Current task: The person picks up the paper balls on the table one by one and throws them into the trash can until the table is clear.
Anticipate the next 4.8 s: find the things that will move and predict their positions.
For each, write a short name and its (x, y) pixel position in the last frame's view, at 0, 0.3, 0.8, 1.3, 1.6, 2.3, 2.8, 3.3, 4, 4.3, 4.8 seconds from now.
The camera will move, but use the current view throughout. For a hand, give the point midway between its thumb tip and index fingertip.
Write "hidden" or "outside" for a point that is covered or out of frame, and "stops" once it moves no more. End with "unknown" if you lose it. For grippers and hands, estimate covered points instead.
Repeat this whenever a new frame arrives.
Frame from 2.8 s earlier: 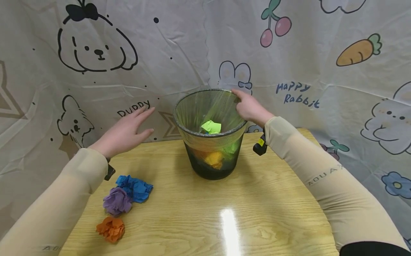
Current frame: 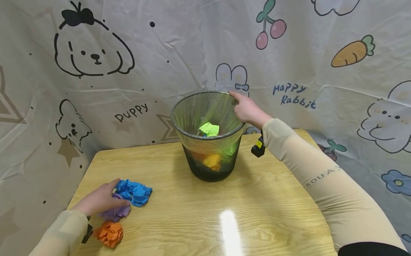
purple paper ball: (118, 210) (119, 207) (117, 205) (114, 201) (113, 194) (122, 173) (131, 151) (145, 124) (180, 107) (188, 110) (194, 113)
left hand: (125, 188) (123, 192) (120, 190) (116, 191) (119, 184) (127, 166) (135, 144) (147, 119) (179, 104) (188, 107) (195, 110)

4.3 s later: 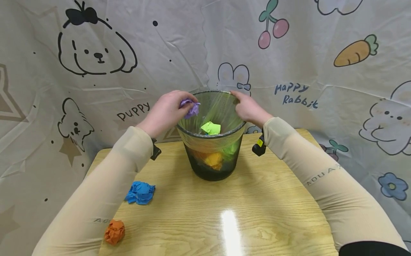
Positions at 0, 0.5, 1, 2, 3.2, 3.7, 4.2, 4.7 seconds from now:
purple paper ball: (190, 109) (196, 112) (197, 115) (198, 133) stops
orange paper ball: (115, 232) (115, 232) (115, 232) (115, 232) (115, 232) (115, 232) (120, 229) (123, 225)
left hand: (191, 106) (197, 110) (201, 106) (141, 127) (126, 192) (123, 219) (124, 226) (126, 226)

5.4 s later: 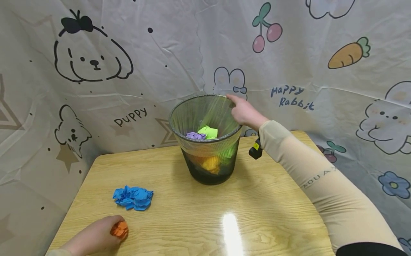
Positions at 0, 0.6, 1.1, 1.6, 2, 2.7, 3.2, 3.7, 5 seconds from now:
orange paper ball: (119, 230) (128, 207) (139, 177) (142, 154) (147, 136) (158, 118) (174, 114) (186, 113) (197, 118)
left hand: (125, 228) (133, 206) (139, 175) (144, 152) (147, 135) (159, 117) (172, 114) (184, 113) (197, 121)

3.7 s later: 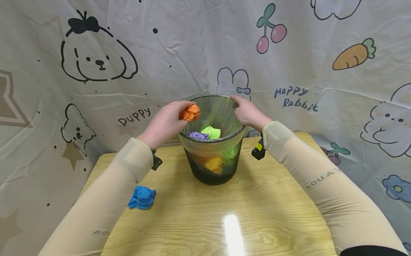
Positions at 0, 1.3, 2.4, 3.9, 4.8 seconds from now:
orange paper ball: (190, 113) (201, 118) hidden hidden hidden
left hand: (187, 113) (201, 121) (180, 104) (144, 129) (150, 164)

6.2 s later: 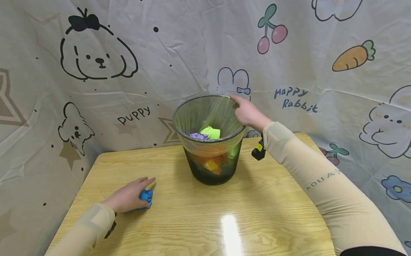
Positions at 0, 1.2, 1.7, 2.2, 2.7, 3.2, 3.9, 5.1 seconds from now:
blue paper ball: (146, 198) (149, 196) (149, 191) (146, 178) (143, 158) (144, 140) (160, 115) (192, 113)
blue paper ball: hidden (111, 202) (117, 208) stops
left hand: (151, 189) (154, 189) (153, 185) (151, 172) (148, 153) (148, 135) (163, 112) (194, 110)

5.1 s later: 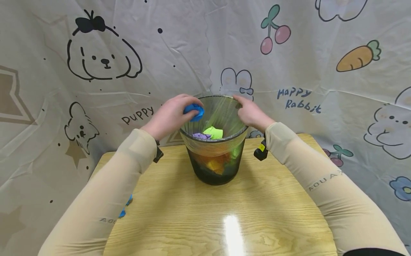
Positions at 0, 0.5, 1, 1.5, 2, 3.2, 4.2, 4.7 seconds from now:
blue paper ball: (195, 113) (201, 117) (203, 122) (204, 124) (206, 141) stops
left hand: (197, 110) (202, 116) (205, 116) (208, 117) (204, 111) (166, 115) (140, 144) (130, 160)

